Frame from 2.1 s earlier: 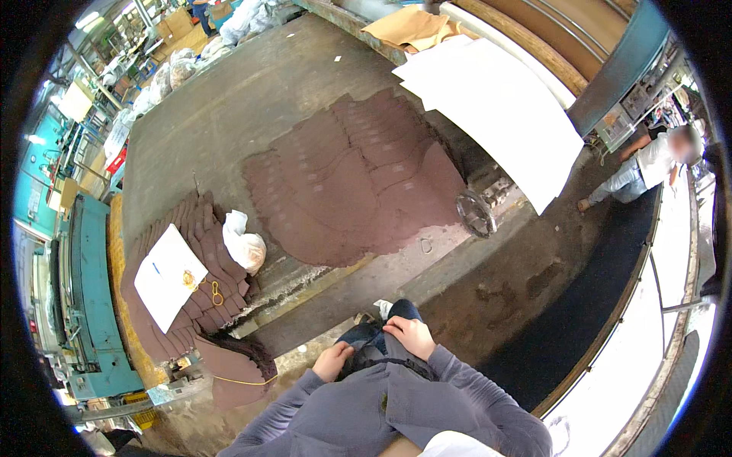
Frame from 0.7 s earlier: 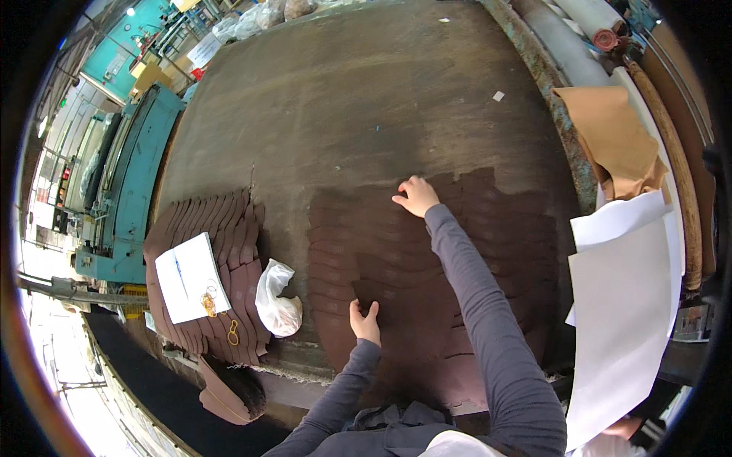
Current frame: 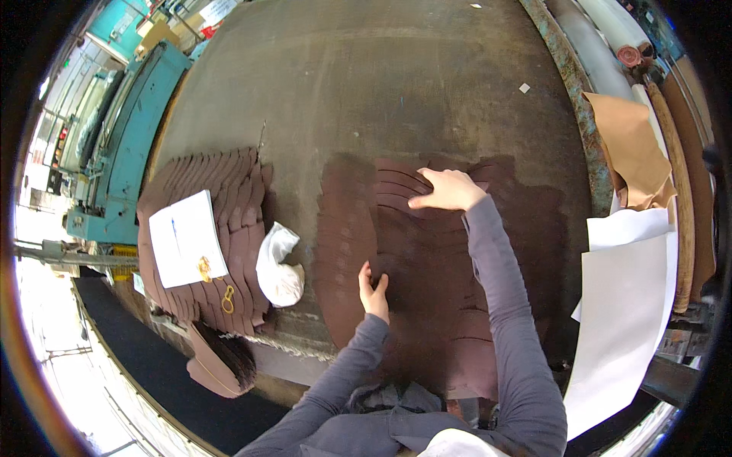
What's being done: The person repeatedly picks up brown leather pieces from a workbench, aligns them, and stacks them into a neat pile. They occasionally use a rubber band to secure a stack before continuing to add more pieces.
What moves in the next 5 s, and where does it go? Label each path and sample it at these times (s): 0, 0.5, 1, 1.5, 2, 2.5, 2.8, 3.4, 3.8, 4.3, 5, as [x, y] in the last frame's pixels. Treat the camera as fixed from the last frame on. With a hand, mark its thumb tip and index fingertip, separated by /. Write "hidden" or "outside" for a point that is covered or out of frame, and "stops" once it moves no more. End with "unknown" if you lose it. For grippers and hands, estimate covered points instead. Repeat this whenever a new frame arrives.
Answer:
stack of brown leather pieces: [421, 257] [471, 303] [441, 351] [426, 356] [409, 378] [412, 388] [333, 398] [310, 356] [316, 346] [291, 372] [291, 372]
stack of brown leather pieces: [343, 251] [343, 251] [343, 251] [343, 251] [343, 251] [343, 251] [343, 251] [343, 251] [343, 251] [343, 251] [369, 259]
left hand: [385, 276]/[370, 261] [380, 273]/[376, 248] [395, 371]/[389, 340] [394, 355]/[386, 339] [389, 375]/[380, 357] [383, 388]/[381, 369] [318, 385]/[310, 370] [274, 362]/[290, 357] [271, 350]/[279, 365] [366, 320]/[337, 310] [347, 309]/[334, 304]
right hand: [412, 206]/[425, 178] [392, 331]/[418, 303] [493, 347]/[516, 317] [452, 342]/[473, 312] [450, 355]/[470, 330] [445, 370]/[461, 342] [369, 376]/[380, 350] [358, 380]/[352, 365] [425, 344]/[424, 329] [402, 207]/[404, 194] [360, 205]/[354, 174]

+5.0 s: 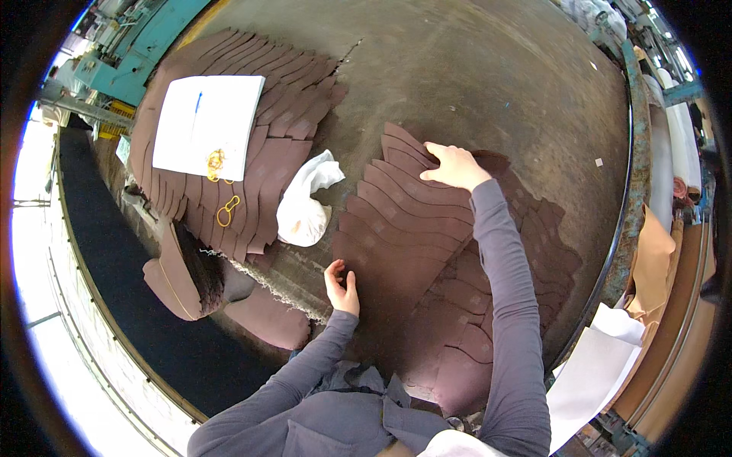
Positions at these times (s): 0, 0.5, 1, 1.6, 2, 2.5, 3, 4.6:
stack of brown leather pieces: [400, 234] [384, 240] [394, 251] [380, 275] [373, 325] [443, 389] [440, 355] [362, 347]
left hand: [351, 273]/[339, 262] [357, 270]/[347, 257] [374, 277]/[371, 263] [359, 270]/[338, 243] [372, 308]/[389, 276] [402, 371]/[412, 355] [412, 339]/[420, 290] [338, 345]/[334, 323]
right hand: [424, 179]/[428, 145] [416, 198]/[427, 184] [402, 230]/[406, 188] [415, 308]/[424, 257] [407, 349]/[406, 311] [449, 397]/[502, 372] [463, 355]/[492, 343] [411, 340]/[436, 319]

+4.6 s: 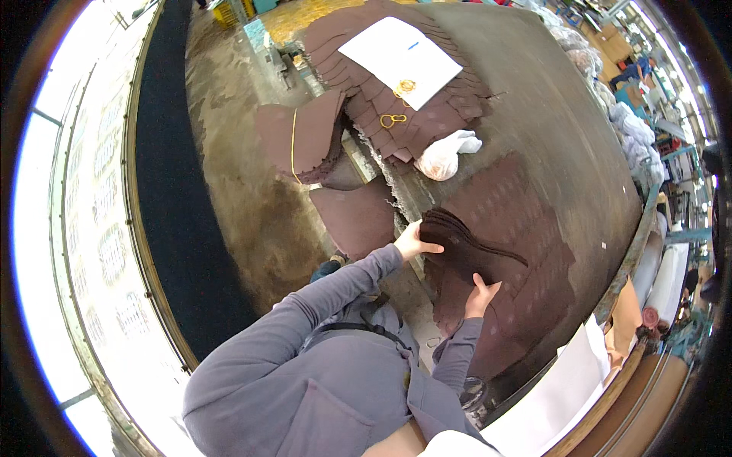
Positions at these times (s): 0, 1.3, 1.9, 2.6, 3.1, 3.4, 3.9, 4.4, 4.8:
stack of brown leather pieces: [463, 251] [355, 219] [388, 232] [384, 234] [353, 220] [349, 226] [348, 218] [349, 220] [348, 209]
left hand: [445, 244]/[449, 226] [345, 215]/[341, 216] [349, 242]/[365, 220] [354, 231]/[363, 198] [318, 205]/[330, 211] [321, 209]/[329, 212] [328, 196]/[331, 198] [330, 198]/[328, 199] [322, 196]/[324, 199]
right hand: [483, 272]/[501, 266] [361, 196]/[368, 186] [398, 253]/[408, 232] [397, 259]/[421, 244] [370, 211]/[394, 202] [354, 203]/[359, 188] [361, 195]/[369, 183] [357, 198]/[367, 194] [372, 235]/[374, 224]

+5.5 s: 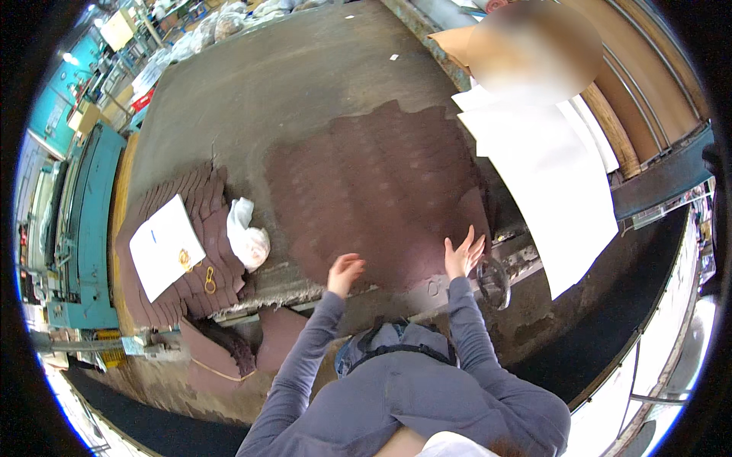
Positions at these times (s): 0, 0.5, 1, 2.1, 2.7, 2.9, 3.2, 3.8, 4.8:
stack of brown leather pieces: [440, 189] [427, 188] [423, 196] [421, 195] [419, 183] [420, 187] [420, 186] [436, 196] [393, 209]
left hand: [356, 264]/[355, 257] [415, 237]/[410, 239] [388, 224]/[361, 216] [418, 242]/[398, 230] [416, 244]/[399, 228] [416, 244]/[399, 229] [417, 241]/[401, 229] [434, 243]/[397, 214] [373, 228]/[366, 215]
right hand: [448, 241]/[475, 227] [448, 203]/[461, 201] [472, 184]/[490, 185] [397, 129]/[407, 125] [393, 123]/[403, 117] [393, 122]/[404, 116] [389, 127]/[391, 116] [427, 179]/[411, 165] [424, 197]/[443, 165]

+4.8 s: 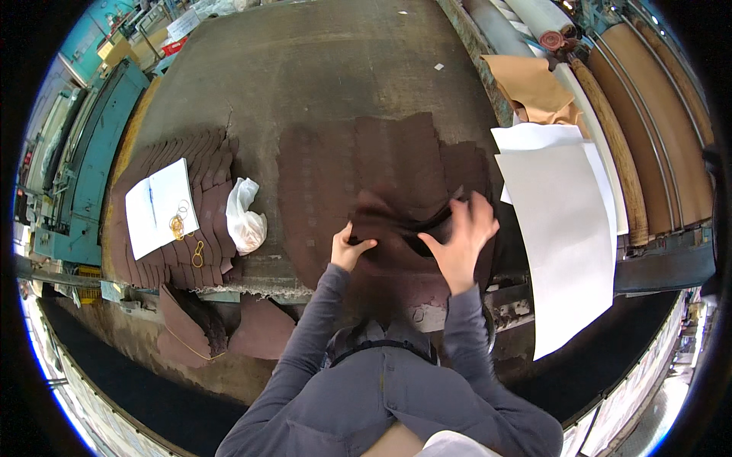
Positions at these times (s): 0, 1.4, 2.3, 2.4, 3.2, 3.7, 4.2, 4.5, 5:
stack of brown leather pieces: [403, 234] [401, 250] [340, 252] [342, 253] [344, 259] [344, 259] [342, 258] [340, 258] [340, 251]
bunch of brown leather pieces: hidden hidden [410, 211] [410, 211] [415, 208] [412, 203] [418, 204] [420, 206] [431, 205]
left hand: [377, 244]/[373, 229] [360, 274]/[347, 235] [316, 251]/[311, 247] [316, 251]/[313, 249] [314, 257]/[310, 258] [314, 258]/[311, 258] [313, 255]/[308, 255] [312, 252]/[298, 259] [315, 245]/[300, 253]
right hand: [437, 231]/[467, 206] [436, 265]/[452, 249] [411, 150]/[408, 144] [401, 136]/[400, 132] [387, 134]/[393, 127] [382, 127]/[393, 126] [428, 159]/[421, 159] [433, 177]/[426, 164] [469, 203]/[447, 184]

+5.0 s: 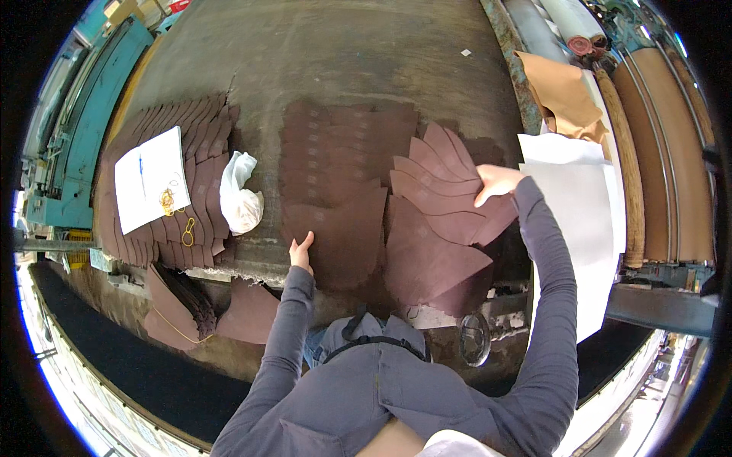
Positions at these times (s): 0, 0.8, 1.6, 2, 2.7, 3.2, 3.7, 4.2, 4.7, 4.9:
stack of brown leather pieces: [339, 236] [331, 245] [332, 247] [322, 253] [342, 234] [339, 233] [340, 246] [334, 235] [319, 244] [322, 240]
bunch of brown leather pieces: [444, 206] [422, 257] [437, 223] [367, 252] [398, 219] [401, 224] [388, 196] [477, 190] [348, 249] [349, 244]
left hand: [313, 229]/[295, 233] [276, 244]/[306, 232] [273, 247]/[300, 236] [265, 250]/[284, 236] [301, 231]/[302, 230] [310, 234]/[305, 229] [309, 237]/[302, 231] [292, 236]/[298, 233] [274, 245]/[298, 231] [300, 238]/[309, 232]
right hand: [483, 208]/[462, 183] [388, 172]/[380, 152] [454, 221]/[461, 203] [362, 224]/[341, 203] [414, 237]/[424, 221] [415, 203]/[423, 199] [391, 197]/[409, 200] [474, 196]/[484, 189] [390, 228]/[395, 222] [389, 242]/[396, 233]

